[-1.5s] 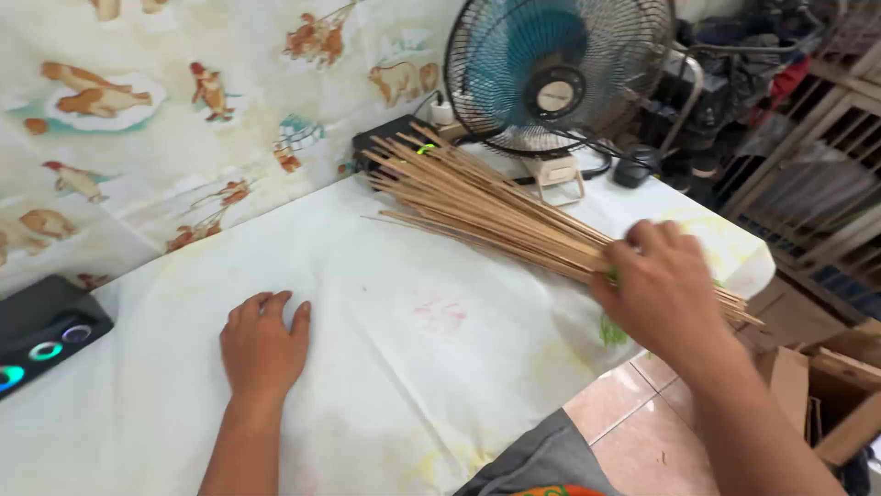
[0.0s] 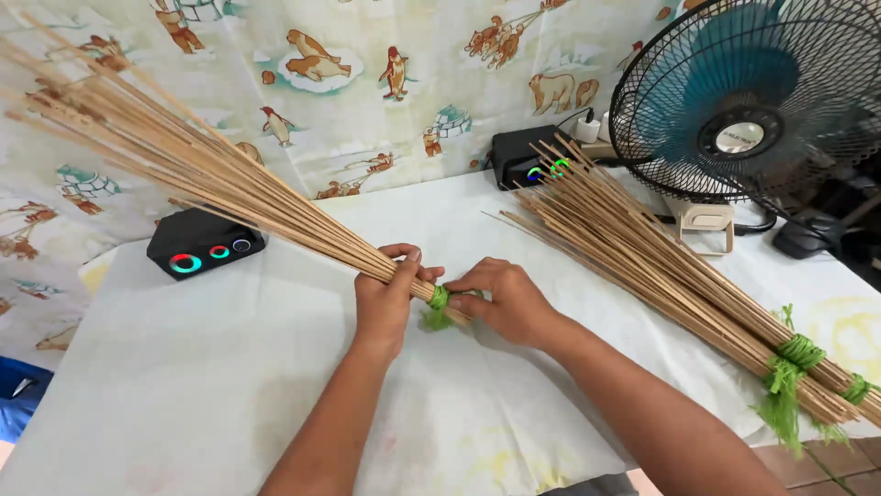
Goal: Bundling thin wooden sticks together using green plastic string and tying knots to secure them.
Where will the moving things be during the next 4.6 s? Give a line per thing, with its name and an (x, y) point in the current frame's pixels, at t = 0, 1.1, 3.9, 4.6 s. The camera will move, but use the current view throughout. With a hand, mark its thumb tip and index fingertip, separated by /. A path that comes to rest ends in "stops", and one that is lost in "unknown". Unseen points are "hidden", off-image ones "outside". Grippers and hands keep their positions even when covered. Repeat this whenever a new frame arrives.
bundle of thin wooden sticks: (255, 196) (297, 204) (355, 221) (496, 189)
green plastic string: (438, 303) (440, 294) (477, 330) (546, 350)
left hand: (417, 255)/(418, 253) (421, 260)/(402, 267) (453, 281)/(439, 285) (333, 213)/(313, 203)
right hand: (454, 300)/(445, 290) (459, 303)/(441, 299) outside/(651, 416) (532, 308)/(524, 281)

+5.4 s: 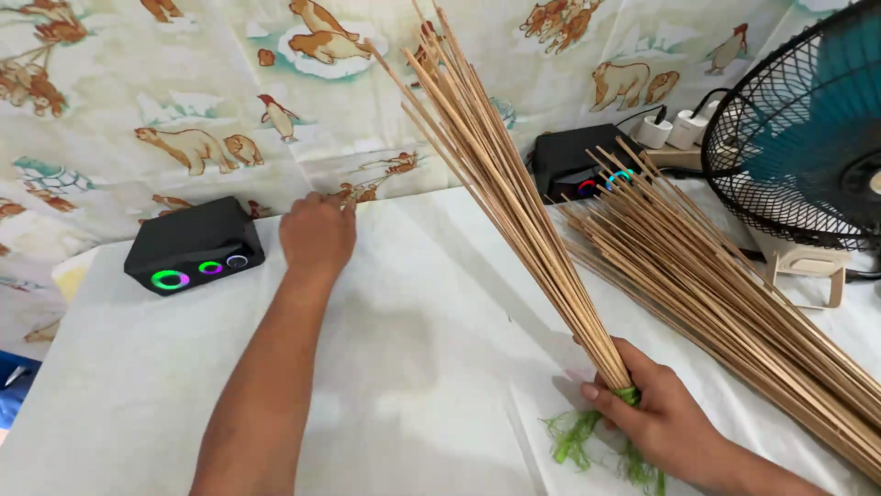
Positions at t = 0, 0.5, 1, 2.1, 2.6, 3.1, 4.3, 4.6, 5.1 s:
bundle of thin wooden sticks: (523, 227) (521, 220) (531, 224) (537, 224) (529, 225) (491, 174) (346, 191) (335, 177) (312, 212)
green plastic string: (606, 424) (606, 425) (620, 427) (625, 430) (622, 429) (605, 412) (529, 350) (536, 342) (563, 301)
left hand: (351, 205)/(334, 212) (367, 220)/(358, 207) (373, 239)/(323, 223) (329, 328)/(285, 291) (407, 299)/(356, 270) (454, 286)/(444, 265) (487, 272)/(479, 279) (501, 282)/(491, 291) (432, 253)/(427, 260)
right hand: (590, 390)/(577, 353) (588, 390)/(578, 356) (597, 384)/(597, 367) (599, 385)/(586, 341) (602, 386)/(589, 350) (580, 330)/(575, 286) (512, 354)/(514, 306) (506, 349)/(504, 302) (579, 303)/(570, 260)

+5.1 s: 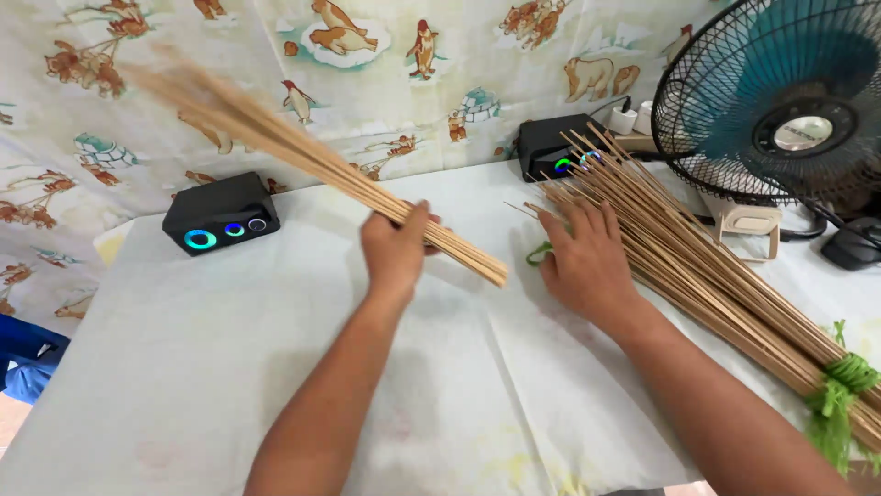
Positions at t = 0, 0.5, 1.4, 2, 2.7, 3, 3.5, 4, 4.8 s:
bundle of thin wooden sticks: (330, 168) (383, 168) (440, 222) (460, 256) (473, 297) (475, 303) (484, 307) (465, 304) (459, 317)
green plastic string: (540, 254) (551, 243) (551, 243) (551, 243) (551, 243) (551, 243) (551, 243) (551, 243) (527, 232)
left hand: (428, 205)/(424, 213) (493, 229)/(487, 240) (473, 225)/(476, 234) (480, 251)/(467, 237) (476, 269)/(433, 236) (484, 252)/(432, 231) (453, 256)/(441, 227) (462, 264)/(457, 246) (488, 275)/(473, 273)
right hand: (553, 255)/(544, 217) (493, 288)/(487, 243) (490, 319)/(486, 243) (510, 266)/(499, 239) (497, 336)/(472, 271) (515, 310)/(494, 260) (499, 332)/(487, 299) (494, 312)/(476, 278) (546, 252)/(540, 241)

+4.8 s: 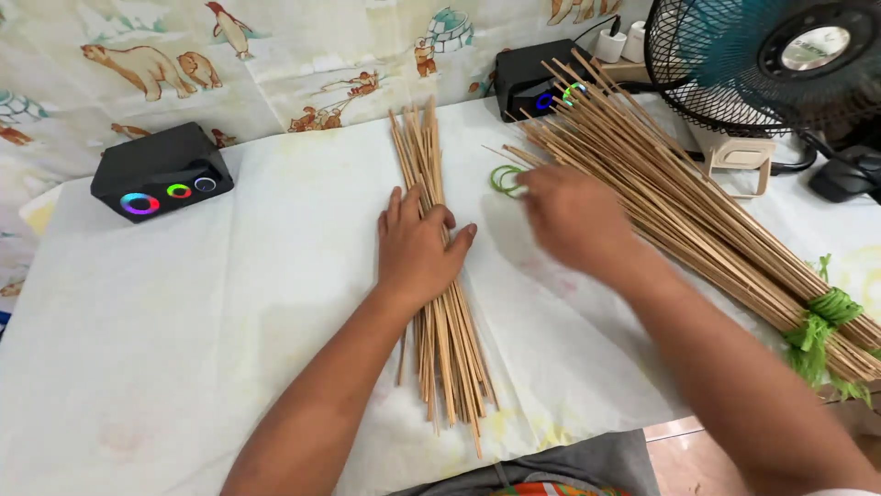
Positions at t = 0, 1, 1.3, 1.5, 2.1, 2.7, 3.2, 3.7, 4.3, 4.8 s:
green plastic string: (509, 180) (558, 200) stops
bundle of thin wooden sticks: (695, 204) (506, 94) (539, 66) (499, 78) (550, 86) (299, 74) (293, 89) (299, 85) (270, 138) (244, 148)
green plastic string: hidden hidden (458, 253) (467, 252) (488, 279) (443, 212) (435, 216) (433, 216) (438, 195) (442, 176)
left hand: (468, 230)/(451, 228) (471, 224)/(451, 232) (435, 206)/(446, 182) (452, 211)/(461, 194) (506, 243)/(515, 222) (436, 178)/(427, 161) (414, 154)/(423, 159) (417, 159)/(416, 161) (372, 145)/(374, 153) (371, 142)/(368, 147)
right hand: (530, 201)/(523, 190) (557, 191)/(558, 127) (494, 154)/(494, 126) (473, 193)/(476, 144) (495, 168)/(479, 158) (453, 238)/(446, 169) (483, 227)/(439, 187) (474, 218)/(464, 211) (489, 243)/(483, 238) (530, 196)/(541, 211)

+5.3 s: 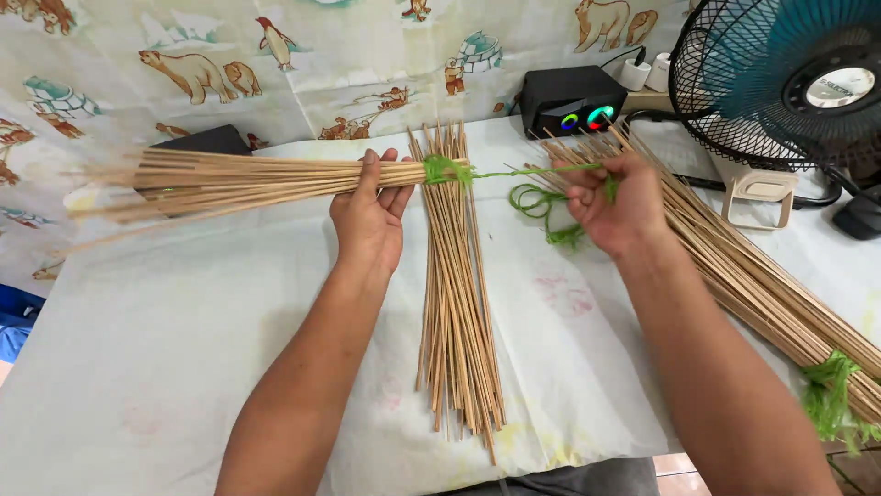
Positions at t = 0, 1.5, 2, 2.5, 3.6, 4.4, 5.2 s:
bundle of thin wooden sticks: (275, 182) (343, 93) (347, 118) (437, 154) (425, 232) (433, 276) (434, 276)
green plastic string: (461, 171) (490, 262) (552, 211) (613, 171) stops
left hand: (373, 152)/(375, 161) (459, 171)/(468, 188) (418, 163)/(420, 169) (459, 237)/(465, 231) (438, 302)/(438, 300) (455, 310)/(415, 265) (361, 192)/(325, 179)
right hand: (604, 161)/(605, 176) (473, 236)/(476, 203) (563, 215)/(566, 182) (506, 242)/(464, 213) (480, 253)/(479, 237) (448, 287)/(447, 253) (447, 285)/(449, 244)

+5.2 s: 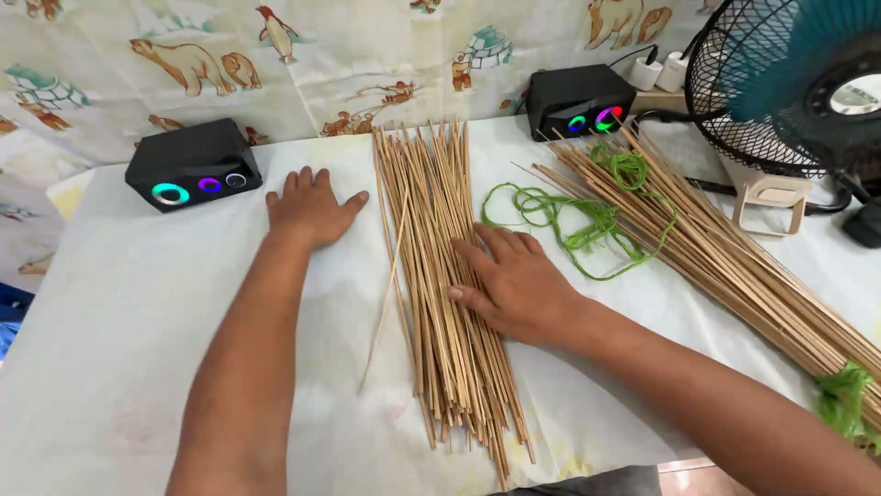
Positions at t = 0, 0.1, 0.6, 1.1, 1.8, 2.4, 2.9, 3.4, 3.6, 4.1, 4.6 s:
bundle of wooden sticks tied with green string: (746, 255) (746, 255) (746, 255) (746, 255) (746, 255) (753, 261) (789, 226) (752, 212) (585, 127) (462, 135) (402, 86)
left hand: (361, 188)/(323, 174) (348, 166)/(311, 154) (354, 165)/(312, 155) (374, 190)/(348, 177) (404, 264)/(400, 241) (397, 262)/(396, 247) (404, 265)/(402, 254) (401, 257)/(395, 244) (423, 261)/(399, 233) (524, 242)/(520, 222) (486, 170)/(458, 135)
right hand: (452, 287)/(453, 244) (448, 283)/(448, 243) (452, 290)/(456, 249) (467, 291)/(472, 250) (737, 283)/(727, 244) (778, 299)/(796, 254) (870, 297)/(848, 227) (866, 332)/outside (632, 285)/(631, 186) (501, 171)/(477, 118) (491, 257)/(462, 209)

